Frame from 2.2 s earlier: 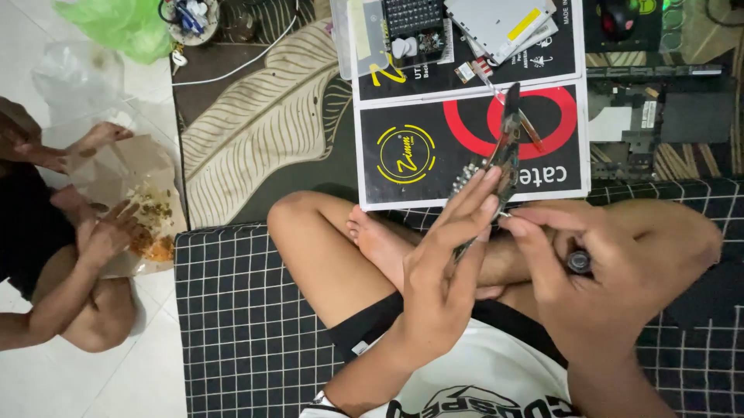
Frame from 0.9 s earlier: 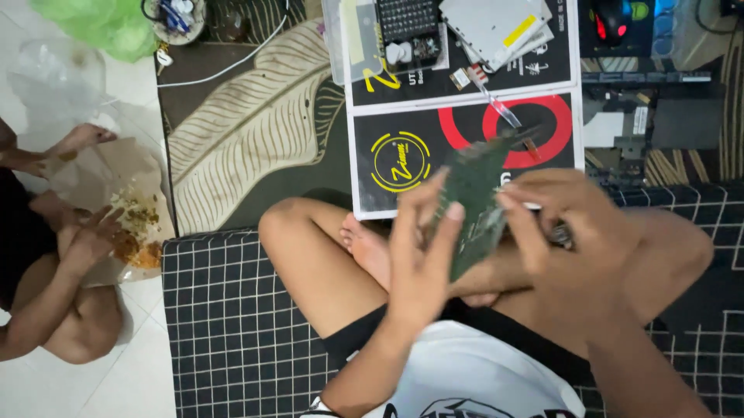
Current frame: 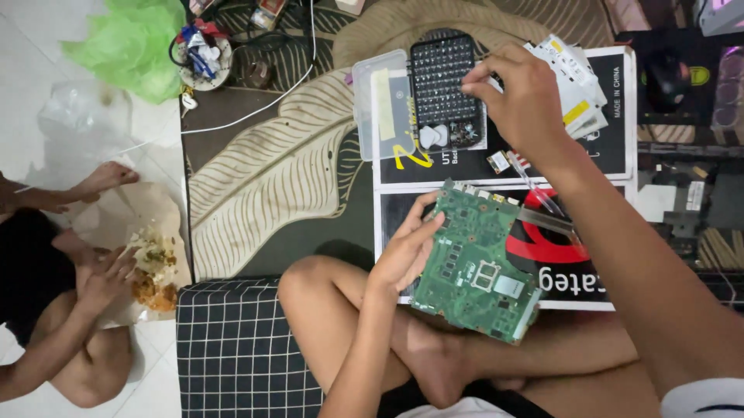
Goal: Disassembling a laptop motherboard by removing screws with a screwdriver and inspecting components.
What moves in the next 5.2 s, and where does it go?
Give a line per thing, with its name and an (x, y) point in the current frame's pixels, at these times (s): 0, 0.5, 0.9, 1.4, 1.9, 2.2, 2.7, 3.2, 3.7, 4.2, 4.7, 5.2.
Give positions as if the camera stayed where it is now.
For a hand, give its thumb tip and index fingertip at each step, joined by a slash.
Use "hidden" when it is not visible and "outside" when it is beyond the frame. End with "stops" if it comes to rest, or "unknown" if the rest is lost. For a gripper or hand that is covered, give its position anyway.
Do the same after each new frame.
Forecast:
black and white screwdriver: (498, 85) (564, 97) (561, 106) (564, 105) (571, 121) (576, 131) (585, 148) (590, 147) (585, 148) (585, 150) (583, 154) (543, 102)
right hand: (468, 90)/(472, 82) (476, 83)/(474, 83) (474, 84)/(466, 83) (492, 99)/(471, 94) (491, 104)/(470, 93) (502, 106)/(484, 60) (505, 139)/(474, 85) (504, 139)/(471, 85) (501, 143)/(469, 86) (500, 144)/(471, 86) (497, 144)/(470, 87) (507, 99)/(486, 47)

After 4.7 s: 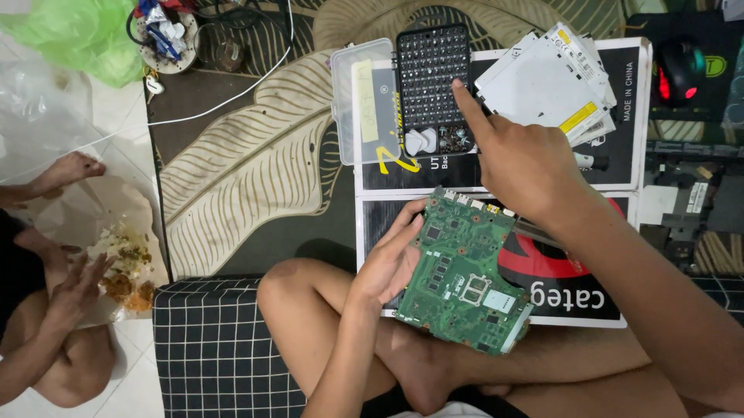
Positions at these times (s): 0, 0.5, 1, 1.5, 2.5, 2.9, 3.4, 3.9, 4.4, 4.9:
black and white screwdriver: (587, 161) (547, 102) (506, 41) (488, 46) (486, 54) (485, 57) (492, 63) (597, 144) hidden hidden
right hand: (493, 146)/(466, 81) (507, 95)/(485, 35) (486, 35)/(478, 25) (477, 42)/(477, 43) (475, 50)/(478, 46) (478, 48)/(480, 45) (476, 50)/(475, 44) (502, 142)/(457, 96) (576, 201)/(570, 159) (680, 345)/(679, 325)

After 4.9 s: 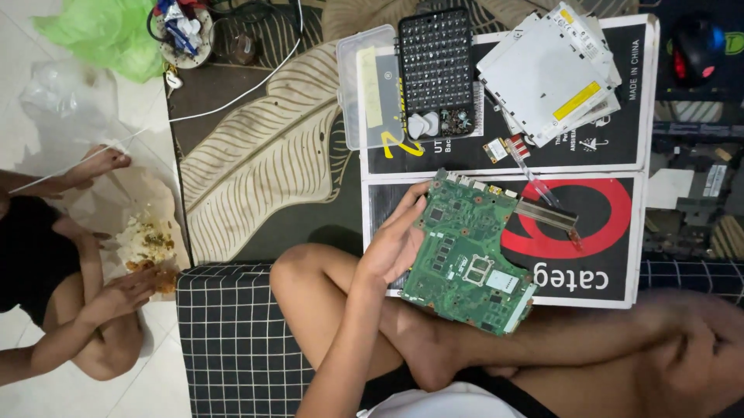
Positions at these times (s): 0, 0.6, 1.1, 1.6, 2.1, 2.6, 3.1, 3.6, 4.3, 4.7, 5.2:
right hand: (692, 332)/(692, 311) (668, 310)/(667, 296) (671, 302)/(671, 307) (671, 302)/(673, 313) (683, 298)/(672, 308) (675, 296)/(665, 293) (666, 297)/(662, 289) (670, 296)/(664, 288) (662, 292)/(661, 279) (662, 229)/(664, 216) (427, 56)/(426, 53)

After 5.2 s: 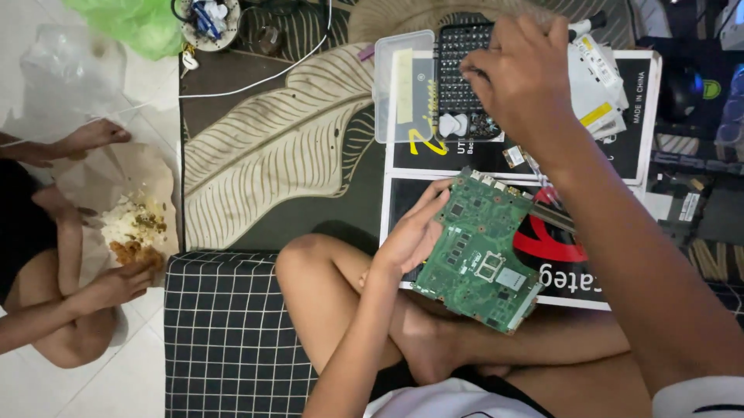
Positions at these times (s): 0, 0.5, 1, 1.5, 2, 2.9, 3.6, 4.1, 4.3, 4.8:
green laptop motherboard: (480, 251) (481, 252) (481, 250) (482, 249) (487, 268) (474, 322) (551, 347) (547, 345) (583, 341) (596, 319)
black and white screwdriver: (577, 28) (572, 10) (591, 240) (634, 378) (616, 380) (525, 358) (576, 400) (583, 398) (598, 393) (612, 404)
small silver screwdriver bit: hidden hidden hidden (596, 338) (536, 333) (476, 328) (545, 356) (552, 359) (559, 342) (559, 339)
left hand: (446, 196)/(464, 183) (447, 194)/(467, 181) (447, 194)/(466, 180) (448, 191)/(466, 176) (452, 244)/(476, 224) (471, 329)/(471, 321) (544, 352)/(539, 340) (545, 355)/(548, 351) (529, 346)/(525, 344) (545, 348)/(574, 318)
right hand: (468, 65)/(467, 63) (475, 64)/(479, 59) (530, 223)/(521, 208) (599, 353)/(629, 334) (555, 346)/(556, 328) (518, 380)/(507, 326) (559, 390)/(555, 362) (561, 389)/(567, 358) (590, 413)/(594, 370) (617, 414)/(630, 400)

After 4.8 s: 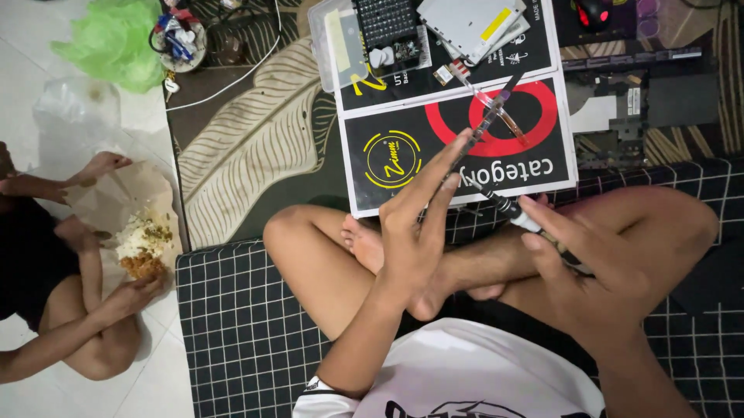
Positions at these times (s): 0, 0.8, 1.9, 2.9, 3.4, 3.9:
green laptop motherboard: (479, 139) (488, 144) (496, 138) (500, 142) (510, 139) (505, 137)
black and white screwdriver: (529, 222) (532, 222) (549, 213) (557, 217) (550, 215) (566, 216)
small silver screwdriver bit: (474, 183) (483, 186) (500, 186) (512, 182) stops
left hand: (457, 182)/(463, 143) (465, 192)/(473, 153) (472, 192)/(486, 155) (484, 191)/(496, 153) (485, 197)/(498, 172) (483, 198)/(496, 173)
right hand: (538, 232)/(537, 208) (526, 232)/(531, 200) (567, 224)/(547, 205) (556, 233)/(549, 172) (559, 214)/(526, 215) (552, 225)/(548, 194)

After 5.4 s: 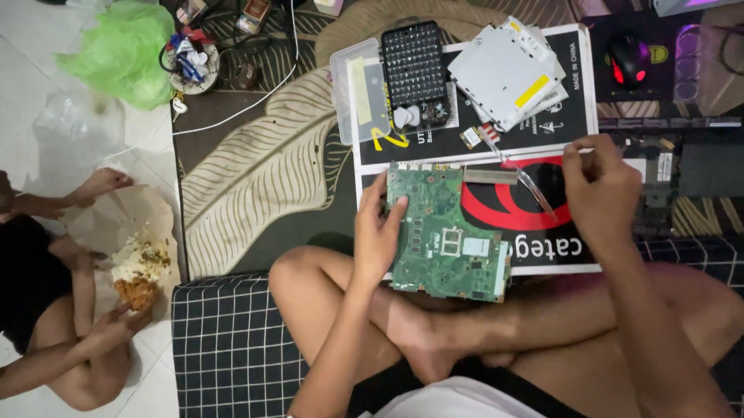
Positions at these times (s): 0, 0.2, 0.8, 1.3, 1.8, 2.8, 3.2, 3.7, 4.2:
black and white screwdriver: (588, 165) (567, 162) (575, 153) (588, 151) (555, 142) (475, 119) (592, 317) (675, 362) (524, 163)
small silver screwdriver bit: hidden hidden (549, 128) hidden hidden hidden (503, 302) (541, 404) (377, 180)
left hand: (402, 204)/(390, 171) (404, 199)/(382, 163) (424, 210)/(401, 167) (385, 162)/(359, 153) (382, 156)/(361, 160) (370, 162)/(358, 168) (493, 316)/(495, 304) (519, 407)/(522, 411) (373, 191)/(377, 189)
right hand: (574, 153)/(577, 150) (557, 146)/(559, 145) (565, 137)/(567, 133) (576, 131)/(580, 120) (462, 92)/(458, 89) (436, 127)/(434, 120) (532, 319)/(520, 301) (583, 349)/(596, 334) (481, 161)/(483, 158)

